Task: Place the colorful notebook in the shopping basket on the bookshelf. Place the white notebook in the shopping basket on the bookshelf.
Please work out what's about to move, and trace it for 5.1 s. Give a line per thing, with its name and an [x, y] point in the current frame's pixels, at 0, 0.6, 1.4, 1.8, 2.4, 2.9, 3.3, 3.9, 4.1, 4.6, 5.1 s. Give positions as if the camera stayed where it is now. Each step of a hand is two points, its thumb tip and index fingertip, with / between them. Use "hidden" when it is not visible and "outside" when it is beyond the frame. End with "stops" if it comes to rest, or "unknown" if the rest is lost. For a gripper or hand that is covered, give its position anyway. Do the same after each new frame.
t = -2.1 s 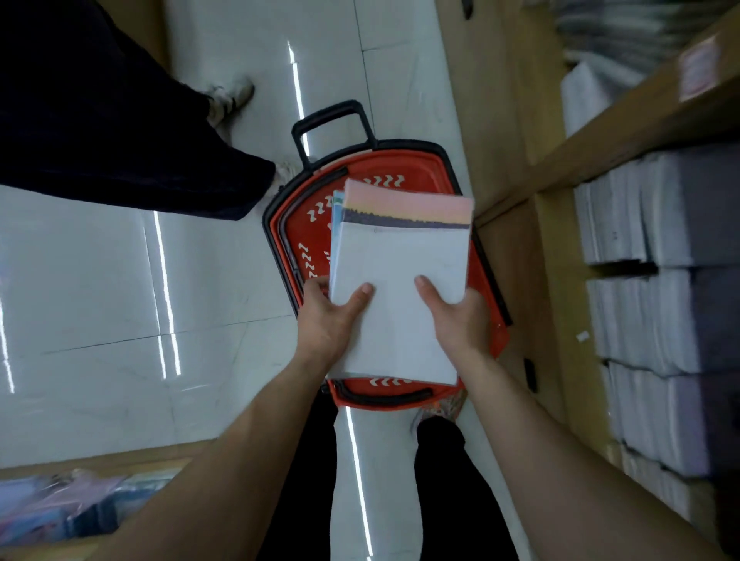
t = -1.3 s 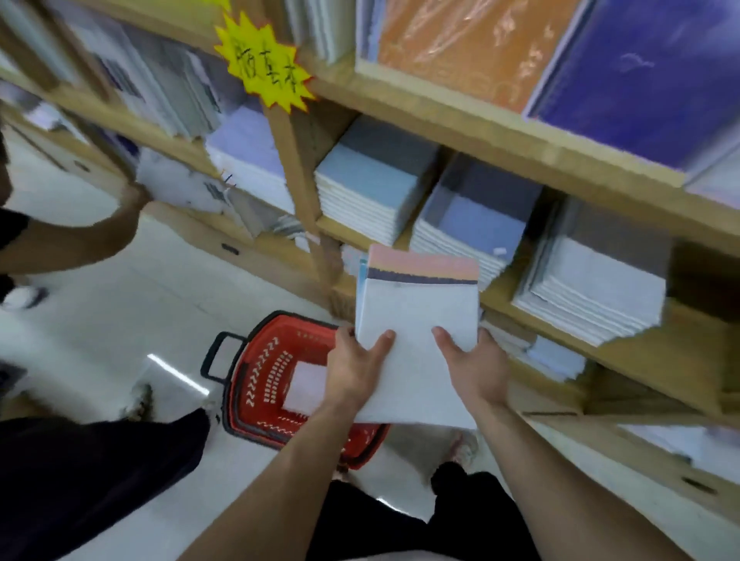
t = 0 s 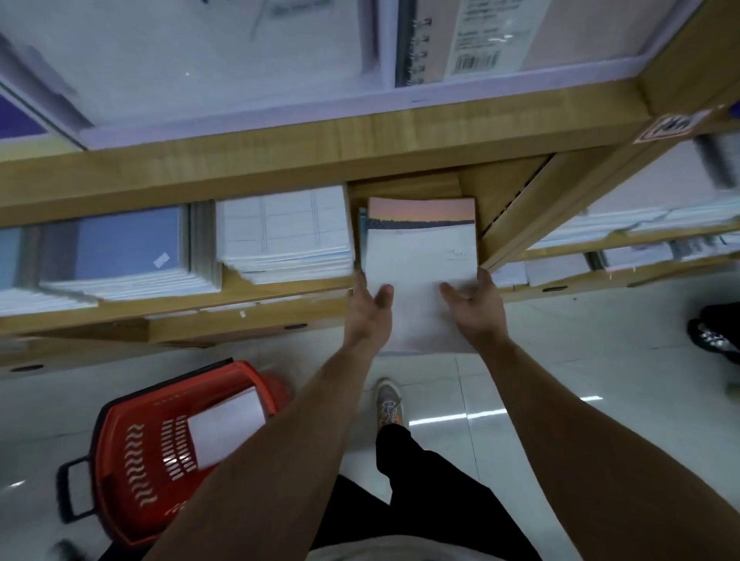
white notebook stack with pink striped band: [421, 275] [412, 258] [421, 232] [427, 221] [425, 209] [422, 211] [421, 206] [413, 211] [413, 211] hidden hidden
left hand: [392, 281]/[365, 269] [378, 286]/[361, 271] [397, 280]/[362, 257] [408, 273]/[373, 247] [405, 257]/[377, 227] [403, 283]/[376, 249] [407, 263]/[383, 242] [258, 406]/[251, 397] [178, 484]/[171, 480] [111, 542]/[117, 543] [204, 457]/[202, 471]
right hand: [444, 285]/[462, 272] [430, 290]/[461, 270] [443, 280]/[471, 268] [454, 272]/[480, 266] [443, 299]/[448, 262] [439, 284]/[439, 244] [419, 260]/[432, 234] [323, 366]/[342, 338] [236, 420]/[254, 390] [149, 462]/[164, 431] [201, 422]/[201, 404]

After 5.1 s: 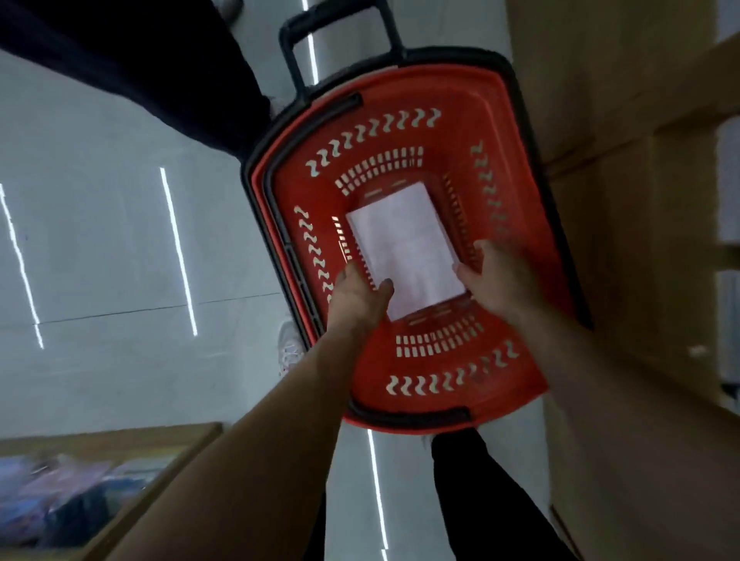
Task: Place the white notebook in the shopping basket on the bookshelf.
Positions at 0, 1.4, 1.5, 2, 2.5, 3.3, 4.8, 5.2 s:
white grid-cover notebook stack: [406, 250] [404, 253] [405, 252] [407, 253] [409, 255] [356, 284] hidden hidden
left hand: [390, 278]/[362, 264] [392, 274]/[368, 272] [395, 272]/[368, 270] [401, 276]/[370, 273] [408, 269]/[374, 269] [334, 312]/[299, 297] unknown
right hand: [453, 264]/[476, 245] [422, 257]/[450, 238] [423, 256]/[450, 237] [427, 261]/[450, 242] [429, 265]/[453, 247] [388, 297]/[401, 287] unknown

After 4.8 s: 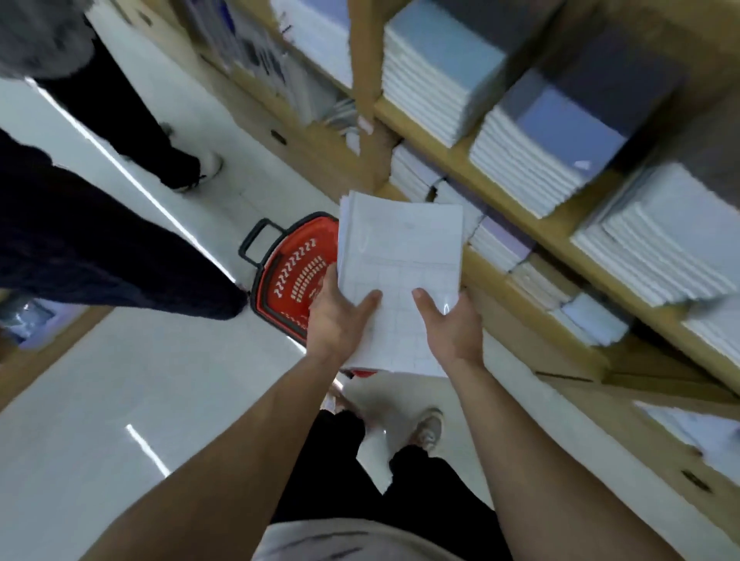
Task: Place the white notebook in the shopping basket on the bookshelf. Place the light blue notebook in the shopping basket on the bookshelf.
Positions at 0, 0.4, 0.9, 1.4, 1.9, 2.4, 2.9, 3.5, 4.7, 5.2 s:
white grid-cover notebook stack: [400, 283] [666, 416] outside outside outside outside outside outside outside outside
left hand: [378, 286]/[345, 260] [580, 380]/[550, 327] [739, 432]/[714, 380] outside/[731, 328] outside outside/[720, 335] outside/[725, 327] outside/[738, 323] [346, 333]/[326, 328] [279, 320]/[261, 316]
right hand: [418, 290]/[438, 282] [641, 401]/[637, 398] outside outside outside outside outside outside [416, 319]/[435, 285] [331, 301]/[341, 276]

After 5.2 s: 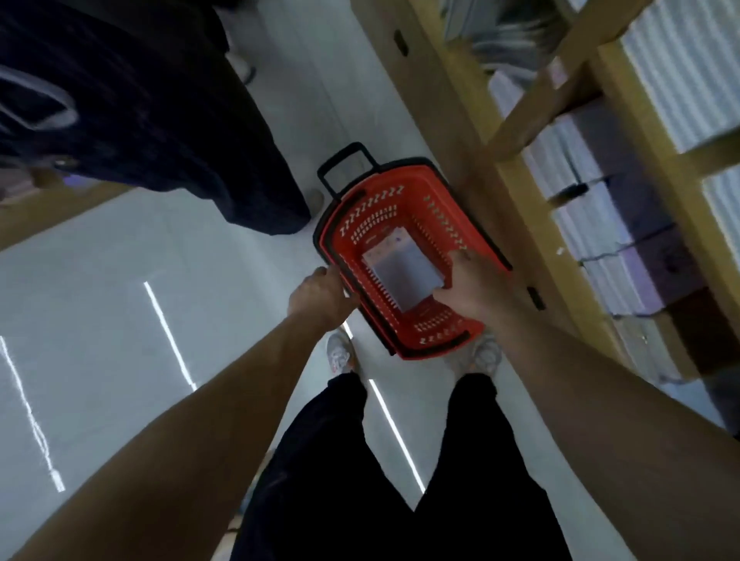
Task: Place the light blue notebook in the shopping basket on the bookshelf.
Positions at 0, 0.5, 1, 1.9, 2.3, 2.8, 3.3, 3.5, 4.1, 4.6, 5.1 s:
light blue notebook stack: [402, 270] [402, 270] [402, 267] [405, 268] [404, 266] [404, 272] [448, 299] [528, 346] outside outside outside
left hand: [363, 287]/[340, 270] [410, 281]/[389, 274] [403, 280]/[384, 284] [406, 274]/[385, 274] [405, 270]/[386, 265] [401, 278]/[380, 269] [427, 304]/[410, 264] [513, 350]/[486, 287] outside outside outside
right hand: [431, 289]/[451, 261] [429, 271]/[437, 251] [413, 273]/[427, 252] [412, 270]/[430, 258] [409, 265]/[422, 263] [410, 278]/[430, 266] [477, 310]/[486, 312] [566, 364]/[567, 367] outside outside outside

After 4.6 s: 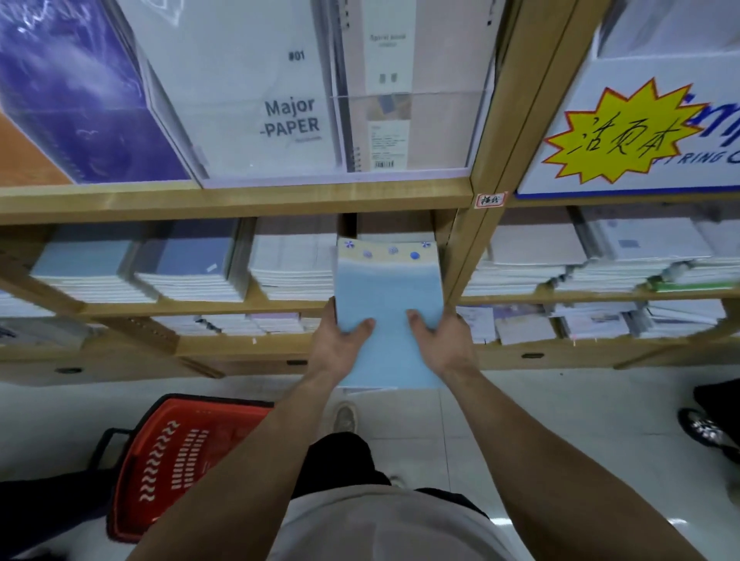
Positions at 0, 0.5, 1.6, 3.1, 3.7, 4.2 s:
light blue notebook stack: [390, 313] [388, 284] [391, 273] [397, 245] stops
left hand: [372, 321]/[351, 303] [372, 285]/[355, 269] [366, 299]/[355, 296] [358, 294]/[360, 277] [365, 289]/[361, 260] [361, 255]/[363, 246]
right hand: [408, 304]/[426, 312] [411, 282]/[425, 289] [421, 302]/[427, 301] [399, 320]/[409, 290] [399, 302]/[407, 268] [388, 259]/[398, 233]

